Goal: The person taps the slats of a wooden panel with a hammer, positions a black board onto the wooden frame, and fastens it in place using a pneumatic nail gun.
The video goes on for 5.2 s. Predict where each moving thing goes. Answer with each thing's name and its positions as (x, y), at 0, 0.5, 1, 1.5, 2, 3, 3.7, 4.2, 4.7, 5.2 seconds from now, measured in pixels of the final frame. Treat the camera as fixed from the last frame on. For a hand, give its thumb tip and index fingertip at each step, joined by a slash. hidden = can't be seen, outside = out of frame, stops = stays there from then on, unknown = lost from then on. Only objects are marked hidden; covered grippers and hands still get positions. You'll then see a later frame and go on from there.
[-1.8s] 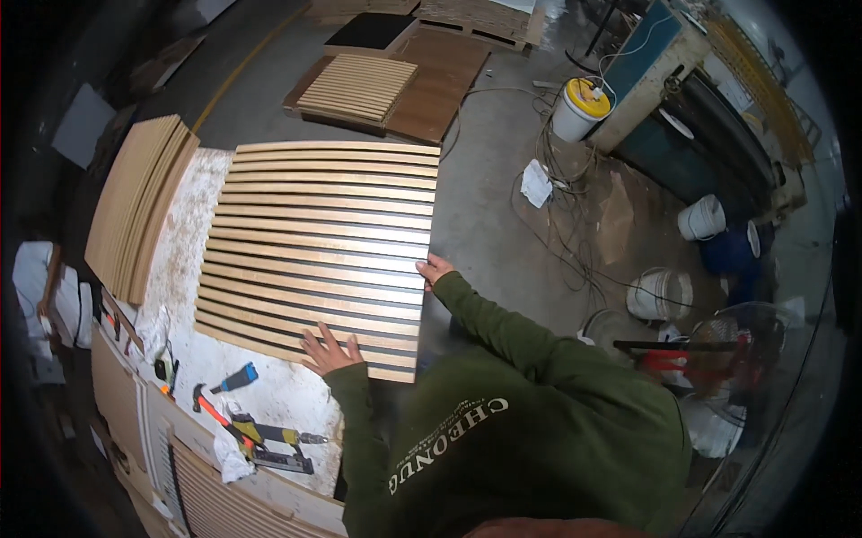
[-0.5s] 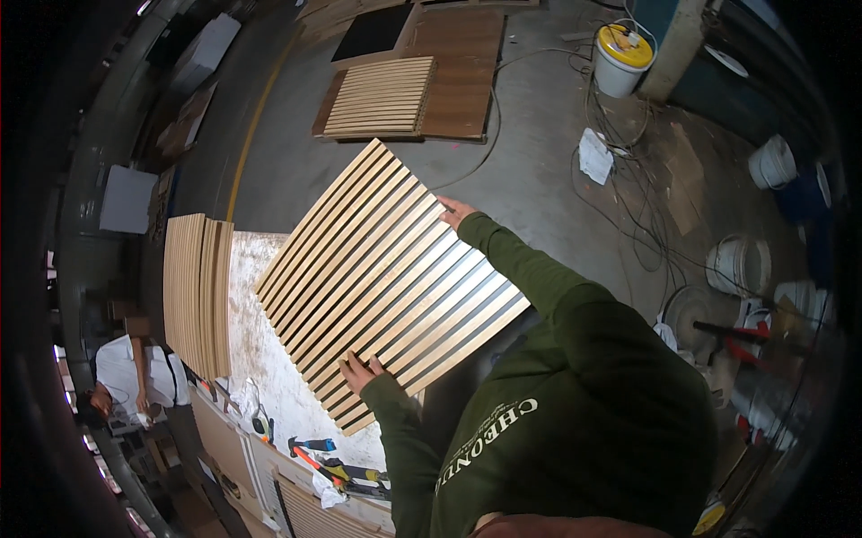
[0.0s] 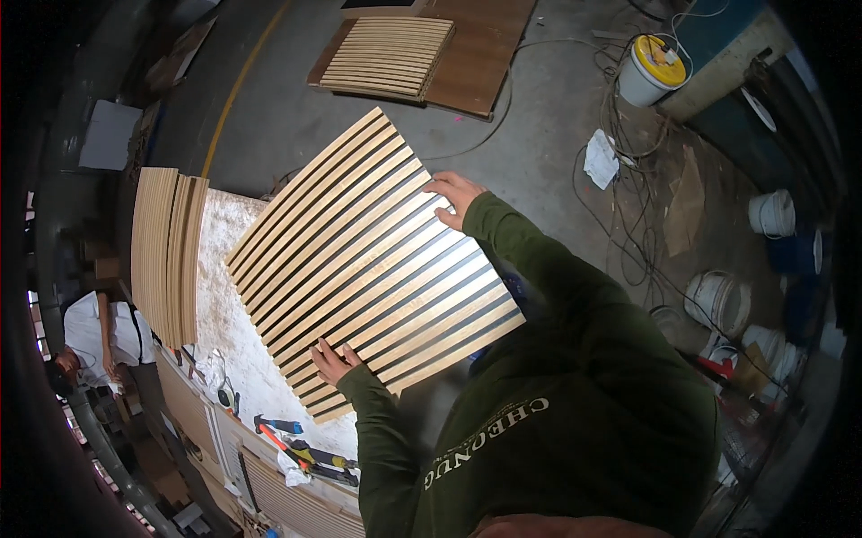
slatted wooden panel with black backing: (366, 266) (368, 266) (367, 264) (368, 263) (368, 266) (366, 275) (333, 280) (322, 272) (321, 270) (337, 254)
left hand: (344, 343)/(321, 341) (343, 346)/(323, 342) (342, 347)/(321, 342) (342, 345)/(320, 340) (344, 345)/(323, 340) (351, 344)/(324, 340) (387, 340)/(357, 337) (421, 303)/(376, 308) (422, 307)/(376, 304) (357, 410)/(365, 417)
right hand: (441, 208)/(431, 188) (463, 173)/(467, 165) (433, 179)/(436, 177) (439, 167)/(441, 169) (441, 208)/(446, 178) (510, 297)/(507, 273) (458, 240)/(444, 224) (441, 237)/(423, 218) (440, 232)/(425, 212) (443, 141)/(444, 142)

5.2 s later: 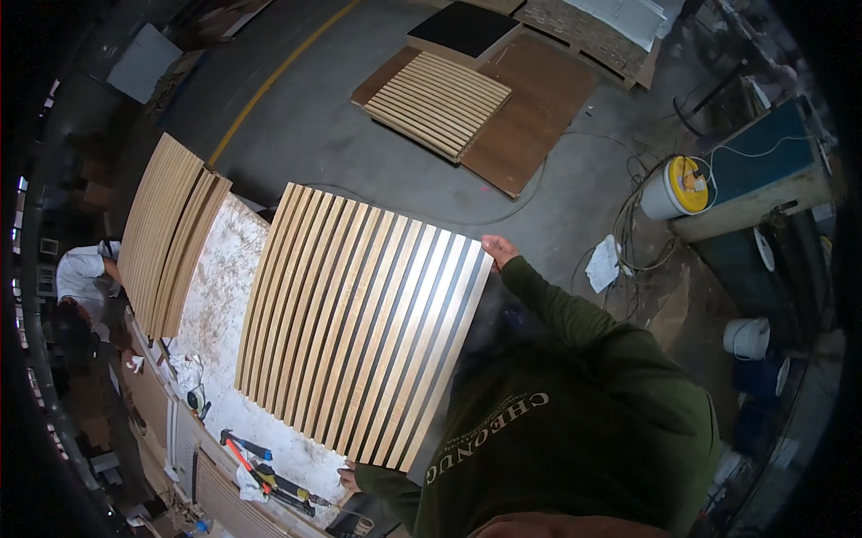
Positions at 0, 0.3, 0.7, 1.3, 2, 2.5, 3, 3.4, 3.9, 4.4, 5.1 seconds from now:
slatted wooden panel with black backing: (353, 323) (356, 318) (361, 339) (311, 434) (213, 322) (237, 172) (369, 26) (419, 53) (435, 95) (434, 102) (410, 91)
plain black board: (463, 28) (463, 28) (463, 28) (463, 28) (463, 28) (463, 28) (463, 28) (463, 28) (463, 28) (463, 28) (458, 54)
left hand: (340, 463)/(343, 467) (338, 455)/(342, 457) (305, 485)/(307, 483) outside (273, 438)/(282, 429) (254, 238)/(266, 244) (280, 33)/(283, 48) (351, 50)/(353, 63) (389, 81)/(382, 88) (390, 89)/(376, 93) (423, 78)/(419, 66)
right hand: (483, 242)/(481, 239) (481, 237)/(469, 230) (498, 242)/(471, 232) (414, 375)/(337, 270) (245, 230)/(238, 166) (361, 86)/(381, 103) (474, 3)/(469, 19) (505, 66)/(511, 81) (504, 139)/(512, 161) (485, 151)/(494, 168) (474, 66)/(496, 66)

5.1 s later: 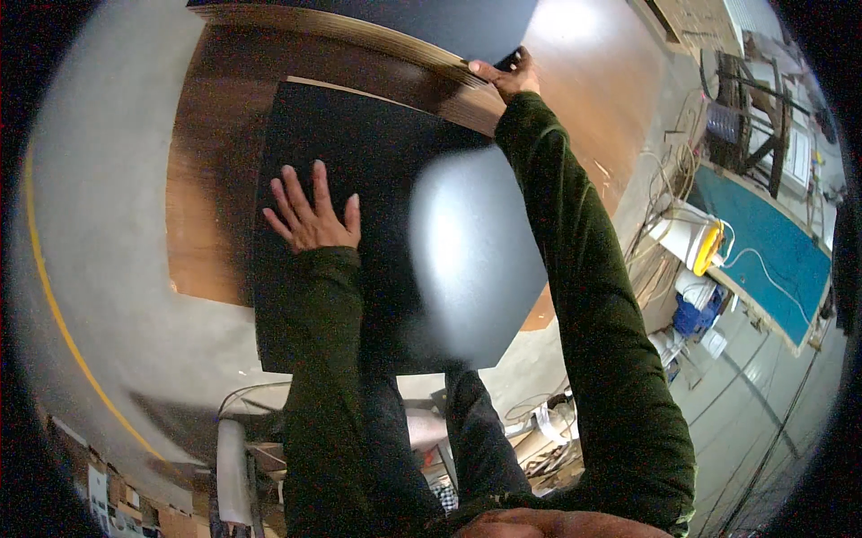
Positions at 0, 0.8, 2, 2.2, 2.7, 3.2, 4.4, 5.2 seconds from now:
plain black board: (404, 16) outside (440, 261) (443, 260) (452, 259) (429, 313) (504, 476) outside
left hand: (347, 197)/(315, 164) (337, 213)/(305, 182) (335, 288)/(287, 279) (334, 305)/(290, 298) (333, 306)/(291, 303) (342, 314)/(331, 317) outside/(466, 535) outside
right hand: (465, 64)/(511, 50) (508, 45)/(506, 64) (504, 293)/(493, 297) (509, 290)/(496, 298) (513, 292)/(520, 299) (520, 294)/(548, 295) (614, 357)/(600, 341) outside

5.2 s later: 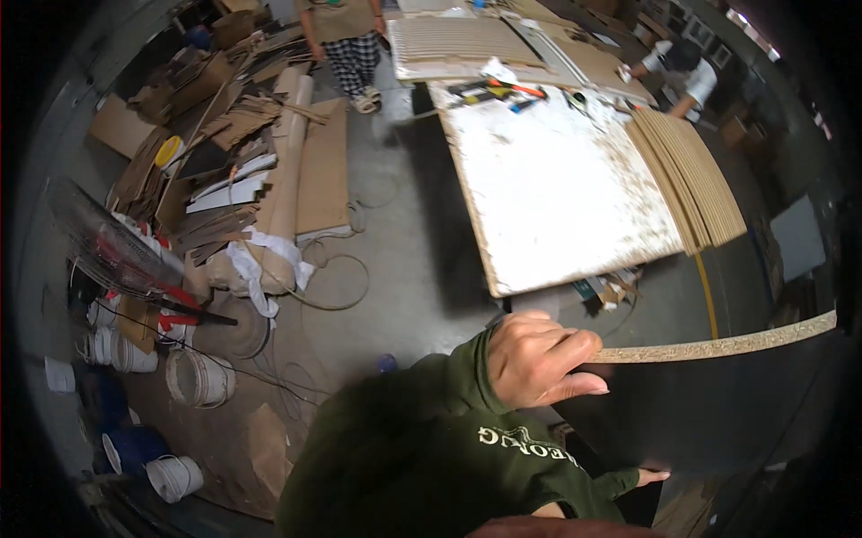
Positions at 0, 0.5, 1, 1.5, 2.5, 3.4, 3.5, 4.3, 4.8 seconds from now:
plain black board: (707, 410) (608, 226) (518, 44) (508, 68) (460, 34) (461, 34) (461, 34) (462, 41) (462, 42)
left hand: (598, 388)/(586, 348) (341, 178)/(333, 151) (364, 17)/(361, 14) (411, 24)/(410, 28) (413, 19)/(417, 18) (414, 22)/(417, 21) (414, 22)/(417, 21) (415, 32)/(418, 29) (417, 30)/(418, 25)
right hand: (677, 472)/(676, 469) (702, 367)/(699, 366) (624, 188)/(625, 202) (547, 224)/(551, 228) (456, 63)/(456, 81) (459, 58)/(455, 74) (459, 58)/(455, 75) (458, 73)/(467, 79) (458, 80)/(466, 84)

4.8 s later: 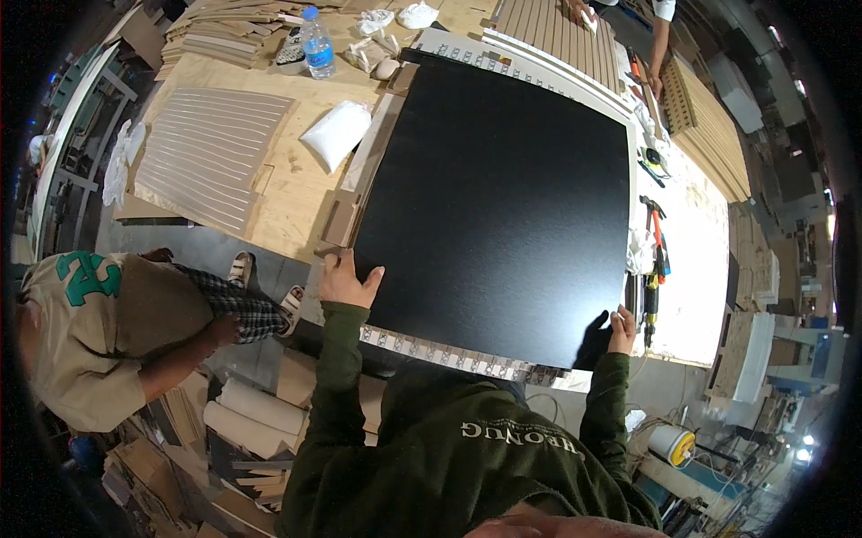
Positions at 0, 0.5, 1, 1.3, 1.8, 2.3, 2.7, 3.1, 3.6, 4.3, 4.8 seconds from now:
left hand: (377, 267)/(349, 250) (376, 263)/(344, 246) (378, 267)/(348, 249) (375, 263)/(346, 247) (371, 260)/(343, 241) (356, 256)/(330, 234) (349, 260)/(327, 241) (345, 266)/(325, 260) (343, 266)/(326, 259) (313, 264)/(301, 251) (324, 254)/(302, 238)
right hand: (613, 314)/(618, 306) (605, 317)/(609, 309) (604, 317)/(609, 308) (600, 319)/(605, 310) (594, 321)/(598, 313) (572, 318)/(582, 313) (572, 317)/(581, 313) (578, 312)/(579, 314) (575, 313)/(580, 314) (548, 375)/(572, 343) (552, 367)/(571, 338)

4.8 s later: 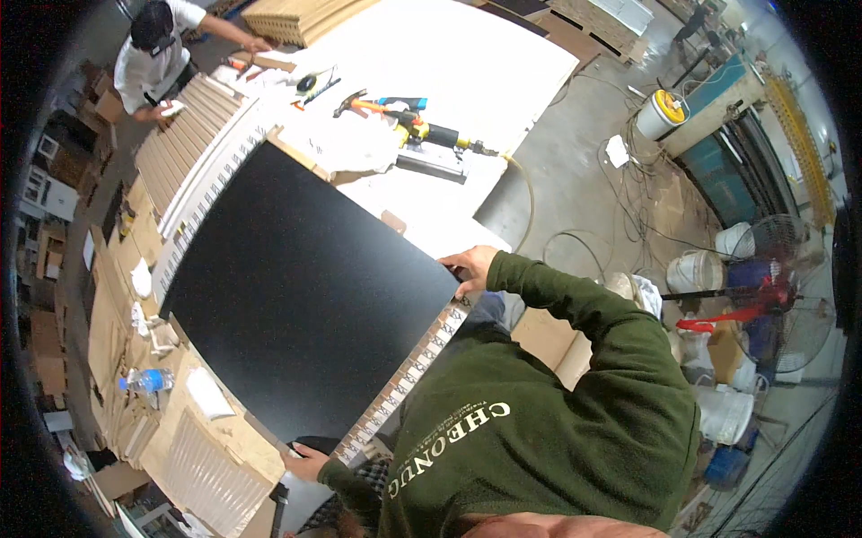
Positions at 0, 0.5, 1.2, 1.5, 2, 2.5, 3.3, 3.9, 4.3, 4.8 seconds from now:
claw hammer with orange handle: (370, 105) (370, 105) (350, 105) (296, 209) (291, 217) (234, 227) (177, 324) (247, 194) (343, 296) (419, 338)
left hand: (294, 444)/(280, 452) (706, 282)/(666, 203) (393, 187)/(380, 182) (324, 200)/(324, 203) (300, 230)/(292, 236) (254, 236)/(246, 244) (192, 334)/(188, 337) (254, 210)/(248, 216) (359, 299)/(358, 299) (432, 358)/(419, 356)
right hand: (458, 294)/(438, 261) (424, 142)/(426, 130) (393, 123)/(396, 142) (376, 206)/(383, 238) (344, 234)/(336, 209) (350, 233)/(343, 207) (366, 222)/(352, 195) (355, 233)/(344, 207) (347, 229)/(341, 202) (375, 254)/(355, 211)

